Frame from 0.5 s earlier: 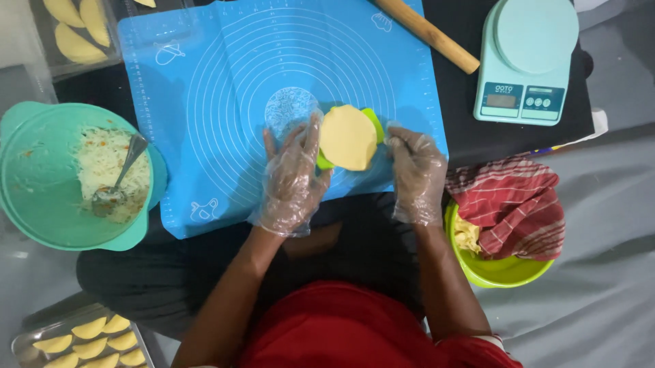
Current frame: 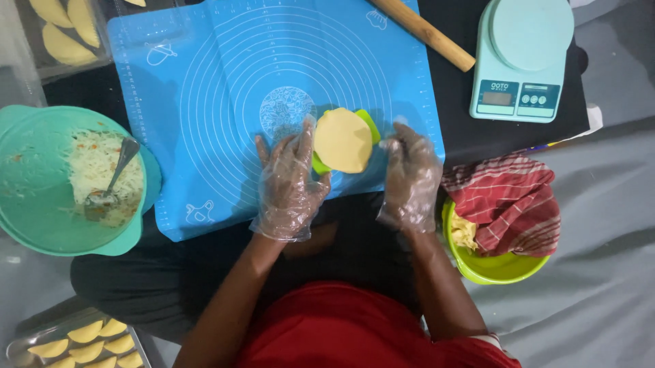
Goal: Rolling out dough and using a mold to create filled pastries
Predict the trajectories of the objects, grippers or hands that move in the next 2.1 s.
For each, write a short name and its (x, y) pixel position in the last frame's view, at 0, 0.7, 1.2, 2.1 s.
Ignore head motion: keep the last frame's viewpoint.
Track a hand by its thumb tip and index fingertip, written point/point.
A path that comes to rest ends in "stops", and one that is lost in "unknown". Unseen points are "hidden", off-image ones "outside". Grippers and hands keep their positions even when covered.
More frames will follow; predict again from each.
green pastry mold with dough round: (344, 141) (333, 162) (308, 197) (239, 213)
left hand: (327, 173)/(309, 121) (328, 193)/(299, 156) (277, 231)/(298, 212) (227, 212)/(247, 207)
right hand: (393, 142)/(396, 123) (360, 157)/(380, 113) (316, 210)/(324, 156) (265, 258)/(238, 208)

